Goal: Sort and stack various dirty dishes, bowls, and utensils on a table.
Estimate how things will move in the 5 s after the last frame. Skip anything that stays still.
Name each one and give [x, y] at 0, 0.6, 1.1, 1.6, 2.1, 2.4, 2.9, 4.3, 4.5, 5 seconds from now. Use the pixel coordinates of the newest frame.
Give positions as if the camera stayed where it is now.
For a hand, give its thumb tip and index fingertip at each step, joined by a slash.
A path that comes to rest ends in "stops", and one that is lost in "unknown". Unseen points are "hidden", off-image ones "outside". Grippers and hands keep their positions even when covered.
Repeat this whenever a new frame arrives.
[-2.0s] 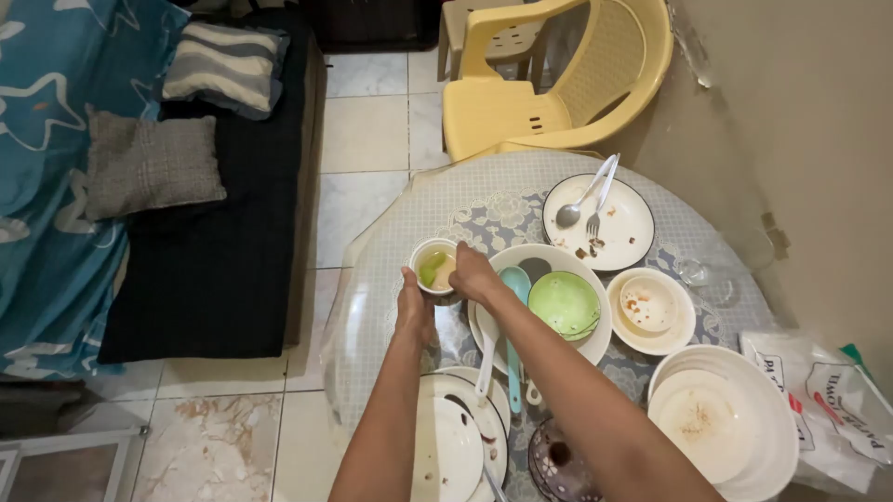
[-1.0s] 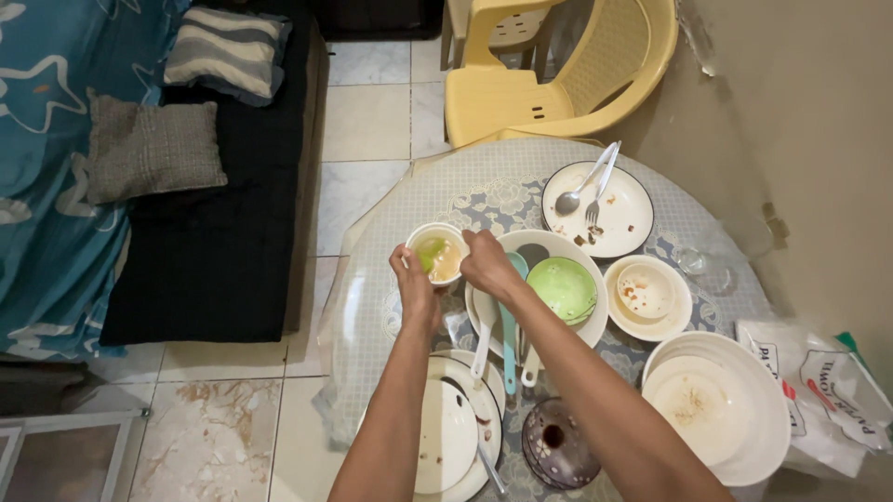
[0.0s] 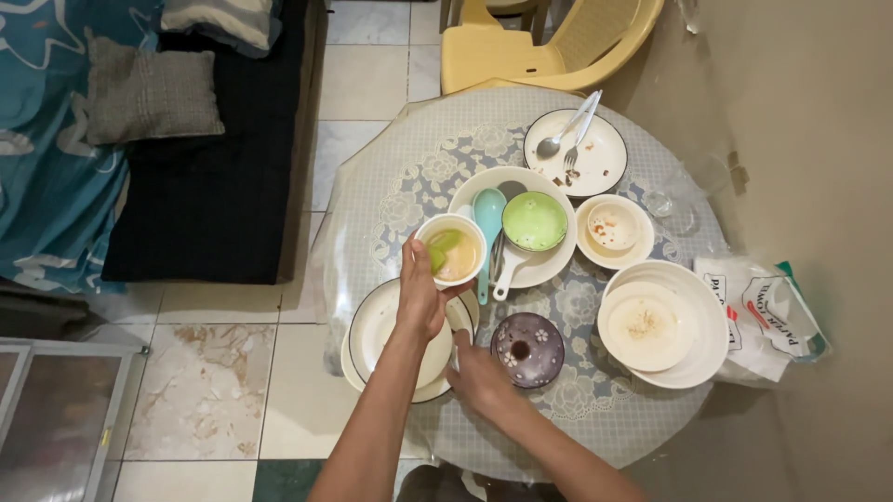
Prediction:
small white bowl: [451, 250] [451, 265] [464, 273] [509, 294] [535, 308] [532, 309] [532, 327] [542, 315] [540, 314] [522, 308]
metal spoon: [456, 356] [465, 337] [525, 338] [586, 327] [572, 306] [569, 314] [566, 335] [577, 347] [583, 349] [576, 342]
left hand: [415, 240]/[428, 228] [414, 254]/[423, 239] [429, 258]/[440, 244] [475, 271]/[493, 259] [511, 281]/[523, 269] [515, 283]/[526, 271] [520, 306]/[528, 290] [540, 342]/[558, 316] [538, 341]/[556, 317] [500, 287]/[502, 269]
right hand: [447, 365]/[459, 343] [464, 359]/[472, 356] [560, 365]/[551, 343] [633, 347]/[618, 333] [611, 348]/[584, 304] [607, 355]/[582, 316] [608, 369]/[578, 328] [619, 389]/[587, 343] [624, 386]/[594, 345] [608, 362]/[600, 354]

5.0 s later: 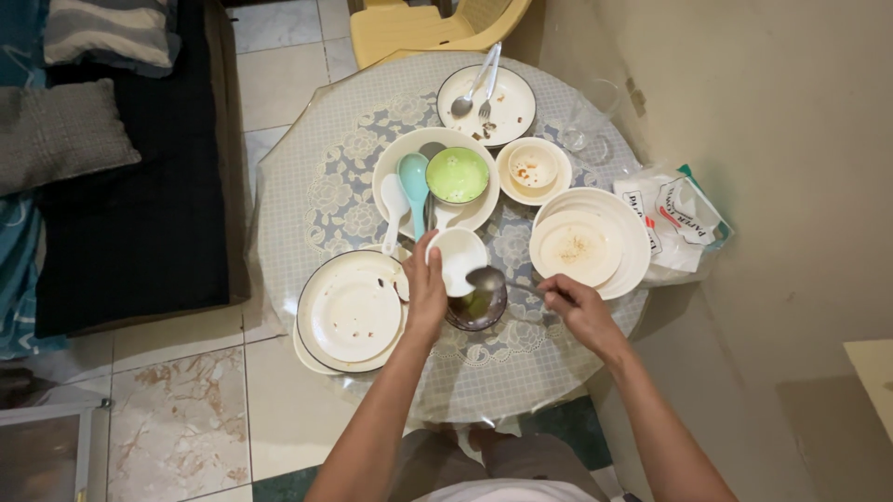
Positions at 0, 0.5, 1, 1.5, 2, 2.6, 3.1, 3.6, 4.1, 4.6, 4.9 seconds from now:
small white bowl: [456, 262] [454, 250] [451, 242] [461, 204] [462, 185] [460, 191] [462, 185] [465, 176] stops
metal spoon: [509, 283] [470, 229] [469, 210] [480, 171] [480, 154] [478, 168] [496, 173] [467, 224] [410, 247] [386, 271] [391, 271]
left hand: [430, 247]/[434, 231] [419, 235]/[429, 224] [416, 231]/[426, 221] [429, 195]/[430, 189] [437, 181]/[436, 177] [436, 191]/[435, 191] [445, 196]/[433, 176] [447, 224]/[443, 215] [373, 259]/[375, 244] [333, 327]/[325, 307] [324, 312]/[325, 302]
right hand: [545, 298]/[538, 293] [499, 260]/[493, 255] [492, 253]/[487, 236] [496, 214]/[488, 199] [492, 188]/[488, 175] [493, 194]/[489, 185] [508, 208]/[505, 199] [489, 256]/[485, 252] [426, 272]/[421, 279] [399, 293]/[406, 303] [403, 292]/[408, 301]

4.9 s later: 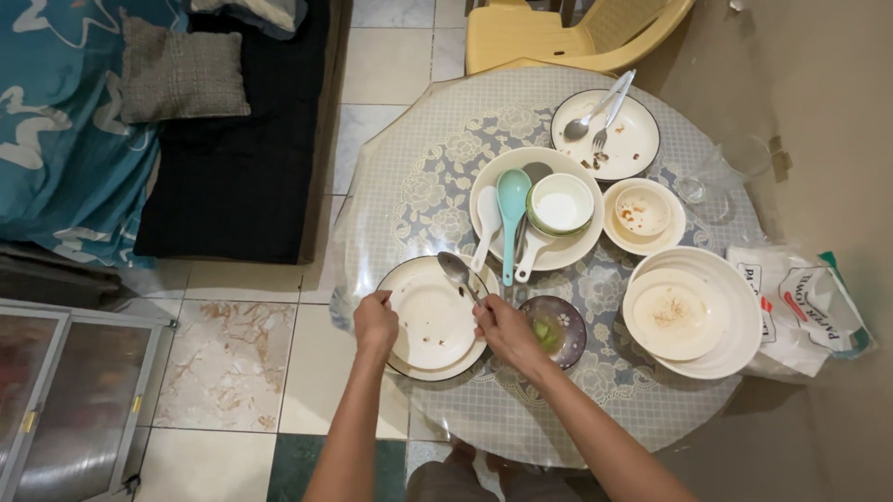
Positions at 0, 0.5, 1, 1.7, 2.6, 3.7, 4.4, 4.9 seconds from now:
metal spoon: [466, 282] [526, 274] [593, 300] [583, 300] [583, 319] [639, 263] [696, 283] [688, 294]
small white plate: [431, 325] [488, 310] [552, 303] [565, 298] [577, 294] [605, 274] [667, 300] [665, 310]
left hand: [387, 303]/[389, 293] [438, 271]/[443, 263] [513, 252]/[522, 245] [531, 253]/[539, 246] [536, 257]/[553, 247] [555, 252]/[559, 243] [614, 277]/[620, 270] [625, 304]/[617, 279]
right hand: [474, 307]/[476, 315] [544, 311]/[535, 314] [621, 332]/[617, 316] [614, 336]/[603, 311] [622, 345]/[608, 326] [639, 298]/[639, 285] [690, 314]/[688, 312] [689, 321]/[689, 320]

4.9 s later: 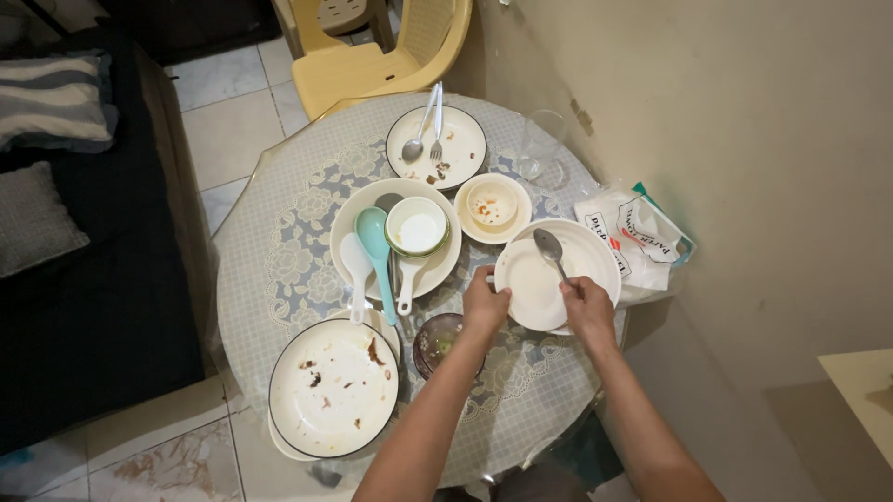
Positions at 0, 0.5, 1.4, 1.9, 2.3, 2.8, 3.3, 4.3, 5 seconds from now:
metal spoon: [557, 262] [553, 266] [435, 279] [351, 327] [344, 335] [342, 342] [349, 287] [400, 260] [421, 286]
small white plate: [539, 284] [549, 281] [555, 276] stops
black-rimmed white plate: [333, 388] [333, 388] [333, 388] [333, 388] [318, 381] [311, 389] [306, 345] [413, 280] [402, 279]
left hand: [508, 291]/[496, 271] [515, 291]/[502, 268] [413, 284]/[416, 271] [296, 382]/[285, 355] [281, 400]/[270, 381] [275, 400]/[276, 394] [260, 344]/[274, 340] [347, 260]/[361, 243] [346, 261]/[354, 245]
right hand: [564, 285]/[566, 284] [565, 286]/[569, 284] [453, 304]/[446, 305] [371, 345]/[366, 349] [366, 349]/[364, 354] [362, 353]/[359, 357] [375, 309]/[368, 299] [450, 271]/[419, 255] [476, 292]/[440, 278]

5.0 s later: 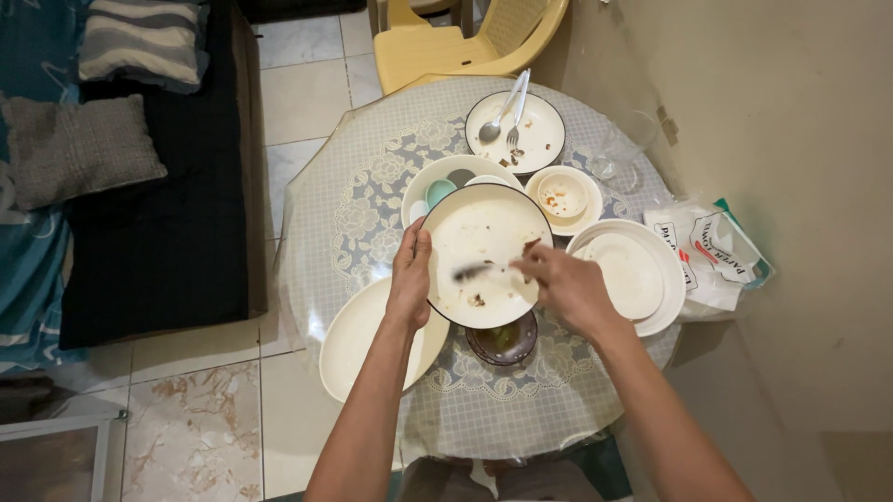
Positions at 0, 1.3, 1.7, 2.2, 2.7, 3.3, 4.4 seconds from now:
metal spoon: [493, 266] [508, 260] [510, 241] [485, 241] [515, 284] [536, 239] [511, 284]
black-rimmed white plate: [486, 255] [476, 250] [482, 251] [483, 251] [479, 248] [474, 240] [481, 249]
left hand: [424, 231]/[429, 218] [414, 229]/[422, 220] [417, 230]/[426, 220] [417, 228]/[428, 220] [414, 228]/[422, 218] [404, 229]/[420, 222] [418, 230]/[423, 219]
right hand: [547, 281]/[513, 262] [556, 295]/[523, 268] [546, 265]/[524, 247] [528, 263]/[502, 244] [572, 297]/[533, 278] [564, 280]/[550, 252] [562, 317]/[529, 290]

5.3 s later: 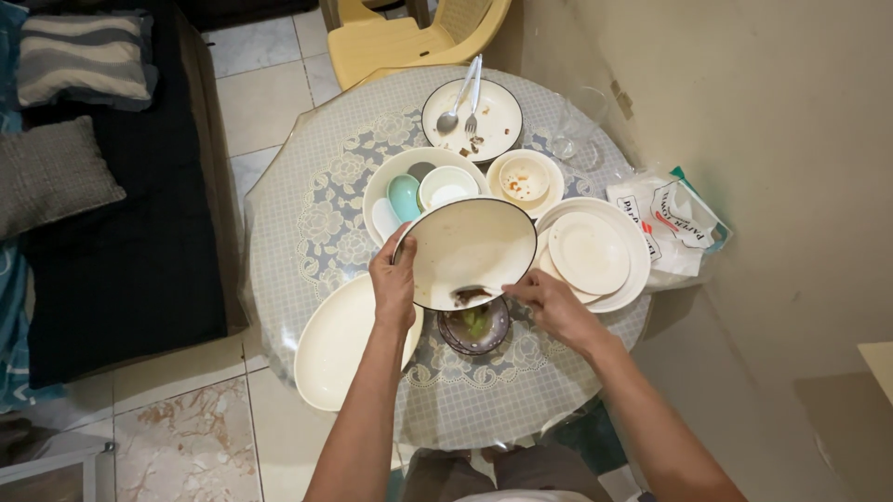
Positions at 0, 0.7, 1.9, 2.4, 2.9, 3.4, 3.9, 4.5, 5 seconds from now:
metal spoon: [490, 290] [502, 259] [502, 302] [496, 266] [481, 248] [445, 261] [406, 268] [365, 288] [342, 260]
black-rimmed white plate: [465, 254] [464, 258] [471, 252] [455, 254] [436, 260] [410, 273] [382, 280] [334, 286] [306, 282]
left hand: [413, 237]/[413, 224] [412, 244]/[412, 231] [419, 238]/[418, 224] [388, 257]/[397, 247] [368, 264]/[381, 254] [335, 278]/[350, 272] [308, 289]/[327, 280] [263, 306]/[283, 295] [242, 308]/[262, 297]
right hand: [539, 315]/[504, 289] [545, 292]/[516, 269] [553, 324]/[519, 300] [520, 285]/[518, 274] [507, 269]/[508, 259] [471, 280]/[473, 276] [428, 288]/[433, 283] [390, 300]/[394, 301] [368, 271]/[373, 269]

